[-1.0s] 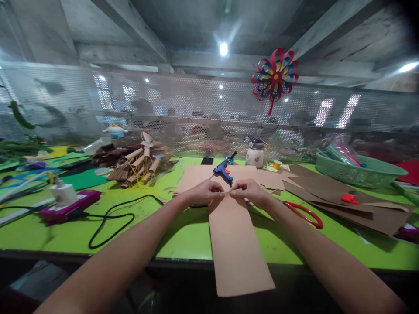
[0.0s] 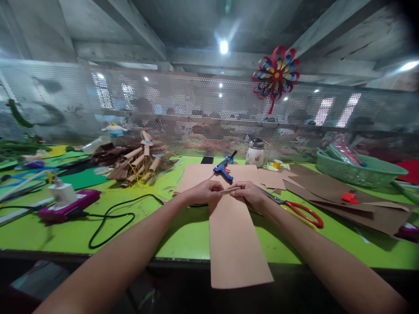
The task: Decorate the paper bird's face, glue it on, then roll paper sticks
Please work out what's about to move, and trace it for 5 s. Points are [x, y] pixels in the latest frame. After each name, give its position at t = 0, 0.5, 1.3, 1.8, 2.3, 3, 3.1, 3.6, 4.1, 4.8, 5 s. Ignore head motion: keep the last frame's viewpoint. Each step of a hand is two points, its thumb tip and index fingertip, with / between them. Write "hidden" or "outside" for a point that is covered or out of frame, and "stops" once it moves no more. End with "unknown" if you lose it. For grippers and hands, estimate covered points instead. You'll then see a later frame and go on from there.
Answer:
long tan paper strip: [235, 236] [227, 234] [241, 237] [241, 237] [240, 236] [237, 237] [236, 237] [235, 232] [234, 224] stops
left hand: [223, 195]/[223, 197] [221, 194]/[223, 195] [224, 191]/[222, 199] [225, 190]/[224, 197] [230, 192]/[224, 199] [230, 191]/[226, 198] [231, 191]/[225, 199] [229, 190]/[226, 195] [221, 191]/[228, 190] stops
right hand: [231, 196]/[227, 192] [230, 194]/[229, 189] [228, 195]/[223, 192] [231, 193]/[225, 191] [238, 194]/[231, 187] [234, 188]/[238, 196] [234, 188]/[239, 197] [235, 187]/[236, 194] [237, 184]/[239, 195] [236, 185]/[232, 191] [233, 187]/[232, 191]

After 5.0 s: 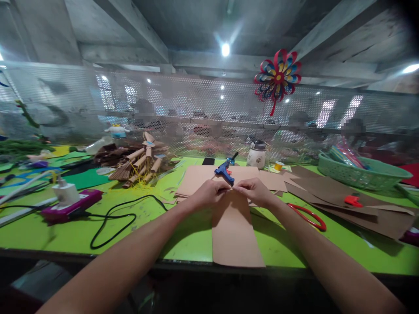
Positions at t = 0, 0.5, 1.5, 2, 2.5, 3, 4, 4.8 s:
long tan paper strip: [234, 227] [238, 230] [249, 234] [249, 236] [243, 241] [246, 241] [238, 224] [230, 238]
left hand: [228, 192]/[233, 192] [223, 195]/[228, 197] [229, 195]/[224, 203] [229, 197]/[222, 203] [234, 196]/[229, 201] [232, 196]/[223, 202] [226, 184]/[226, 190] unknown
right hand: [235, 189]/[233, 193] [237, 188]/[241, 196] [240, 191]/[245, 198] [239, 195]/[240, 201] [234, 196]/[238, 203] [240, 194]/[245, 200] [250, 175]/[241, 172] [243, 190]/[239, 195]

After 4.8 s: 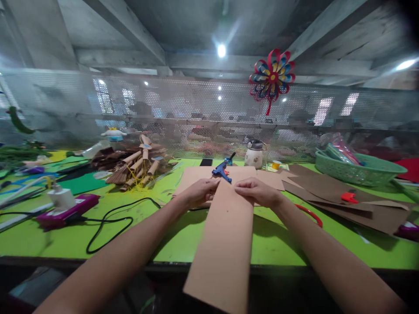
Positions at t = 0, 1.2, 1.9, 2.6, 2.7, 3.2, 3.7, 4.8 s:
long tan paper strip: [226, 239] [233, 239] [234, 242] [242, 240] stops
right hand: [238, 190]/[234, 196] [232, 195]/[228, 192] [231, 199]/[226, 194] [229, 199]/[223, 195] [230, 198]/[223, 195] [232, 197]/[227, 192] [235, 197]/[228, 194] [233, 191]/[234, 193]

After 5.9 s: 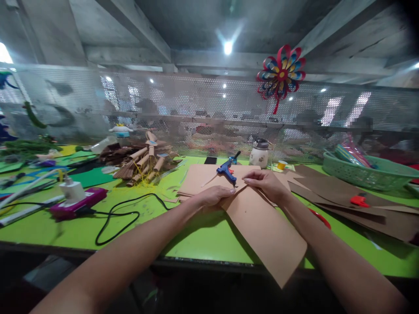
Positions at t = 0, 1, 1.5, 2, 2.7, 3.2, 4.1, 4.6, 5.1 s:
long tan paper strip: [263, 230] [250, 231] [252, 234] [255, 230] [258, 229] [255, 231] [240, 247] stops
left hand: [240, 192]/[242, 196] [234, 189]/[232, 199] [236, 190]/[232, 199] [235, 191]/[228, 201] [235, 191]/[227, 202] [237, 192]/[229, 201] [236, 202]/[232, 205] [233, 198]/[222, 205] [231, 199]/[219, 206]
right hand: [246, 181]/[244, 180] [245, 180]/[248, 190] [241, 188]/[246, 194] [245, 186]/[244, 189] [244, 185]/[248, 188] [240, 187]/[245, 192] [236, 199]/[242, 206] [240, 196]/[249, 202] [245, 198]/[251, 204]

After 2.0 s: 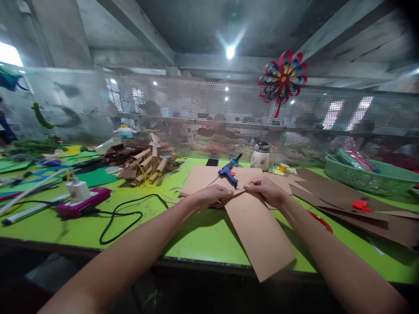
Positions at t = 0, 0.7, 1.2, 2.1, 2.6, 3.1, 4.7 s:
long tan paper strip: [257, 232] [260, 231] [257, 233] [242, 249] [244, 247] [243, 247] [227, 238]
left hand: [237, 193]/[230, 203] [237, 193]/[229, 203] [239, 194]/[231, 202] [238, 203]/[234, 207] [235, 200]/[224, 206] [233, 201]/[222, 207] [233, 183]/[236, 194]
right hand: [247, 188]/[246, 191] [246, 187]/[250, 190] [242, 189]/[247, 194] [238, 200]/[243, 208] [242, 198]/[251, 204] [247, 200]/[252, 206] [244, 196]/[246, 203]

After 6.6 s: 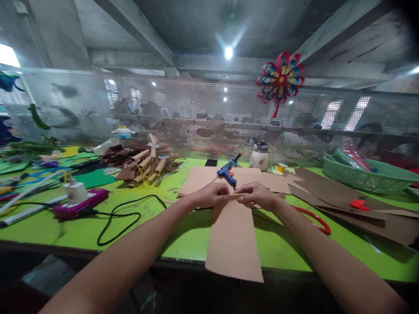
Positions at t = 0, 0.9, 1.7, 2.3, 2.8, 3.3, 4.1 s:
long tan paper strip: [233, 237] [239, 230] [240, 237] [242, 239] [242, 235] [241, 233] [238, 228]
right hand: [240, 201]/[235, 196] [237, 196]/[234, 192] [237, 198]/[231, 194] [237, 198]/[231, 196] [236, 196]/[231, 194] [241, 194]/[242, 198] [239, 191]/[238, 195]

